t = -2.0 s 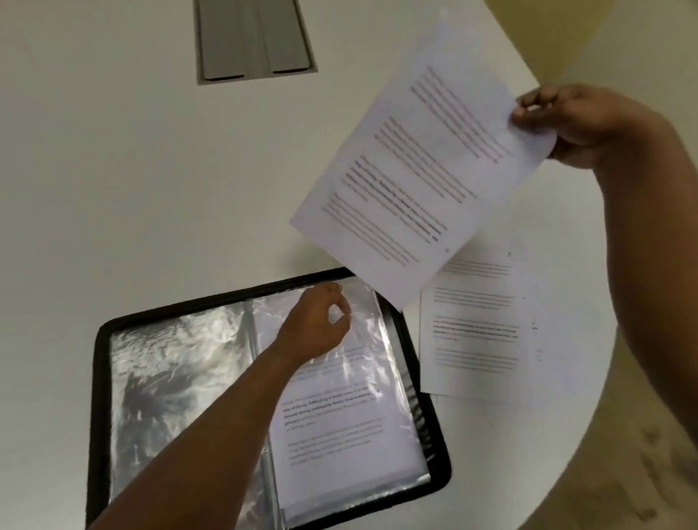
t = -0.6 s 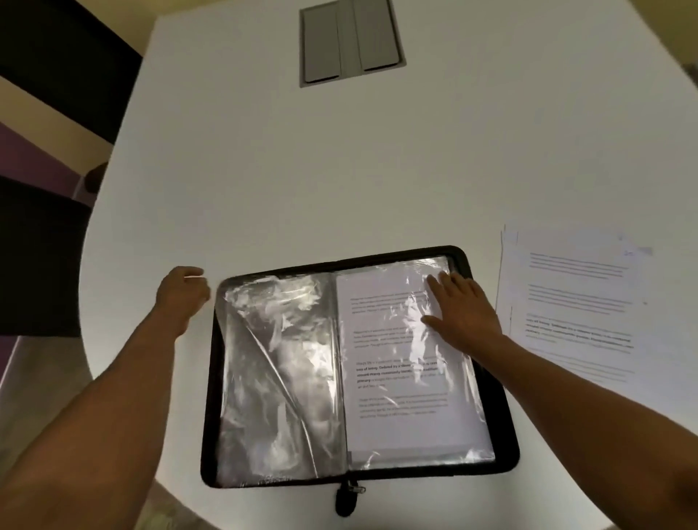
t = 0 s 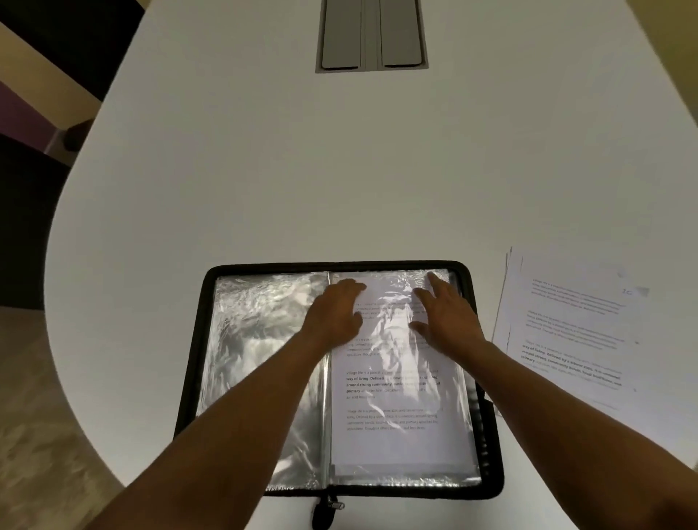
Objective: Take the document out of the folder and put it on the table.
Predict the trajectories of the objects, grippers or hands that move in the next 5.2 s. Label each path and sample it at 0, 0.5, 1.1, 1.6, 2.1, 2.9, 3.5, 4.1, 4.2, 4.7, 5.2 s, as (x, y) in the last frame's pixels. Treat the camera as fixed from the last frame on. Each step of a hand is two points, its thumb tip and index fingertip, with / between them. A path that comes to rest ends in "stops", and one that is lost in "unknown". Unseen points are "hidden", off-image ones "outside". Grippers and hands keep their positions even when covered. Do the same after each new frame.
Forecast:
printed paper sheet: (393, 374) (393, 374) (396, 374) (396, 350) (466, 347) (592, 341) (574, 334) stops
clear plastic sleeve: (400, 378) (400, 375) (398, 376) (398, 375) (402, 373) (393, 356) (320, 371) (269, 359) stops
left hand: (359, 312)/(361, 283) (364, 307)/(370, 286) (357, 305)/(359, 311) (365, 307)/(374, 301) (418, 317)/(418, 307) (370, 269)/(381, 264) (308, 252)/(298, 247) (240, 245)/(242, 234) (301, 265)/(303, 250) (370, 313)/(368, 284) (360, 310)/(370, 275)
right hand: (410, 323)/(417, 287) (399, 305)/(404, 303) (400, 300)/(395, 280) (391, 262)/(389, 251) unknown

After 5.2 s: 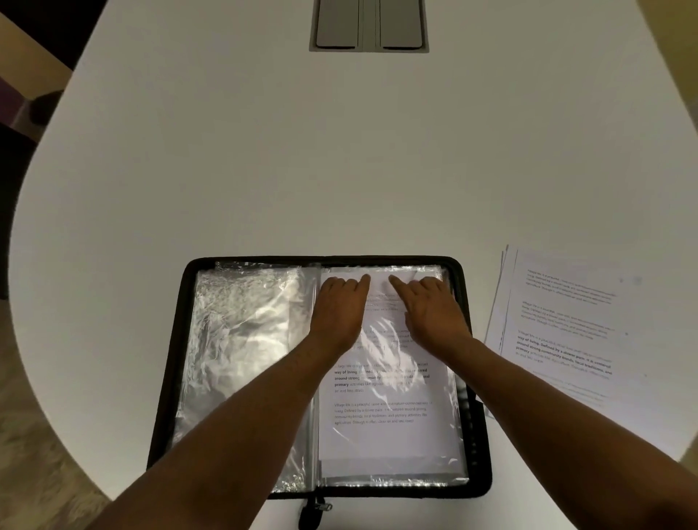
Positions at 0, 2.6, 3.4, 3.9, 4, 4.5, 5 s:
printed paper sheet: (382, 372) (559, 252) (564, 353) stops
clear plastic sleeve: (389, 375) (387, 383) (390, 376) (342, 373) (288, 365) (250, 376) (247, 357)
left hand: (352, 307)/(363, 271) (376, 315)/(382, 302) (412, 306)/(416, 303) (301, 277)/(307, 260) (250, 275)/(254, 256) (223, 256)/(220, 241) (321, 363)/(318, 322)
right hand: (413, 319)/(399, 284) (648, 188)/(620, 187) (555, 264)/(555, 267) (408, 357)/(379, 375) (391, 353)/(362, 372) (289, 422)/(282, 367) (367, 351)/(372, 321)

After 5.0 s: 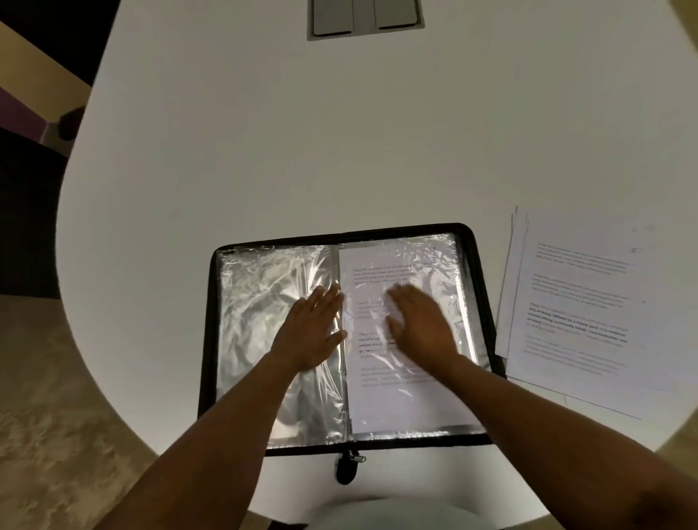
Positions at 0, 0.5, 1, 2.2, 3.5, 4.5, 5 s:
printed paper sheet: (401, 339) (401, 339) (401, 339) (408, 332) hidden (574, 292) (572, 275)
clear plastic sleeve: (410, 337) (410, 337) (412, 339) (410, 338) (411, 341) (415, 340) (423, 343)
left hand: (345, 329)/(338, 294) (371, 289)/(363, 250) (371, 273)/(371, 270) (381, 268)/(385, 266) (405, 267)/(404, 256) (430, 250)/(435, 253) (408, 239)/(417, 232)
right hand: (387, 316)/(389, 288) (421, 280)/(428, 246) (402, 279)/(409, 281) (422, 247)/(421, 238) unknown

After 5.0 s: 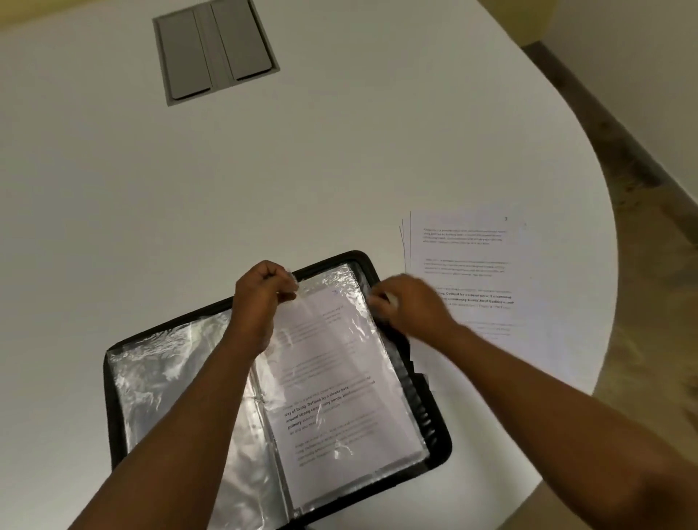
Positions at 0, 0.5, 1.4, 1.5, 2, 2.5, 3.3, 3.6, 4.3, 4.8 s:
printed paper sheet: hidden (320, 393) (320, 393) (320, 393) (320, 393) (320, 393) (328, 386) (332, 390) (272, 282) (347, 285)
clear plastic sleeve: (338, 388) (230, 427) (178, 415) stops
left hand: (288, 291)/(289, 283) (146, 320)/(138, 319) (248, 344)/(243, 322) (265, 340)/(254, 312) (278, 331)/(264, 296) (277, 326)/(280, 297) (278, 328)/(282, 312) (277, 330)/(282, 314) (296, 331)/(301, 308) unknown
right hand: (369, 297)/(369, 299) (241, 449)/(230, 387) (281, 358)/(281, 341) (311, 325)/(313, 292) (322, 317)/(310, 290) (328, 316)/(316, 294) (295, 289)/(296, 289) (314, 308)/(307, 284) (254, 202)/(261, 193) unknown

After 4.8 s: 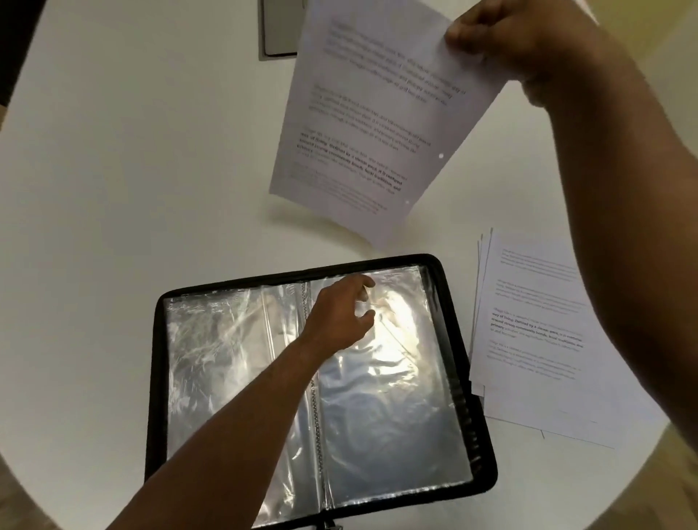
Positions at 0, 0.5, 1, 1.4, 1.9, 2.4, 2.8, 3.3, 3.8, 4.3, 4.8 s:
printed paper sheet: (421, 288) (483, 306) (543, 324) (526, 335) (542, 329) stops
clear plastic sleeve: (234, 382) (234, 382) (234, 382) (234, 382) (234, 382) (234, 382) (244, 390) (251, 413) (354, 415) (380, 395) (380, 395)

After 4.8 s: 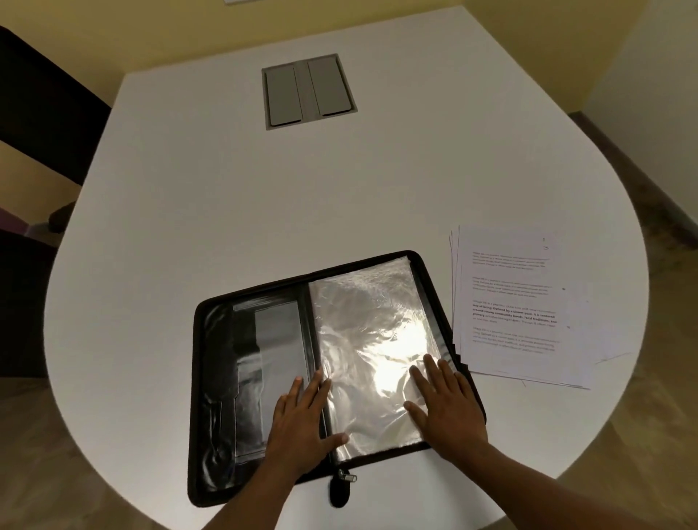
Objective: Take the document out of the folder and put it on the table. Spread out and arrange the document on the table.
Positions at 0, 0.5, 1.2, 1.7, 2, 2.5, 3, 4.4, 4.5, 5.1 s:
stack of printed papers: (516, 306) (516, 306) (516, 306) (516, 306) (516, 306) (513, 299) (518, 294) (526, 198) (528, 197) (482, 153)
left hand: (351, 435)/(327, 375) (355, 410)/(321, 369) (354, 349)/(331, 295) (362, 336)/(331, 287) (432, 323)/(420, 293) (492, 315)/(463, 303) (496, 304)/(476, 303) (479, 201)/(476, 171) (481, 198)/(475, 172) (441, 175)/(438, 159)
right hand: (409, 401)/(419, 378) (398, 406)/(415, 387) (370, 319)/(384, 276) (406, 285)/(418, 274) (512, 302)/(540, 292) (549, 324)/(592, 330) (561, 320)/(582, 324) (578, 223)/(583, 204) (573, 223)/(579, 203) (519, 193)/(520, 175)

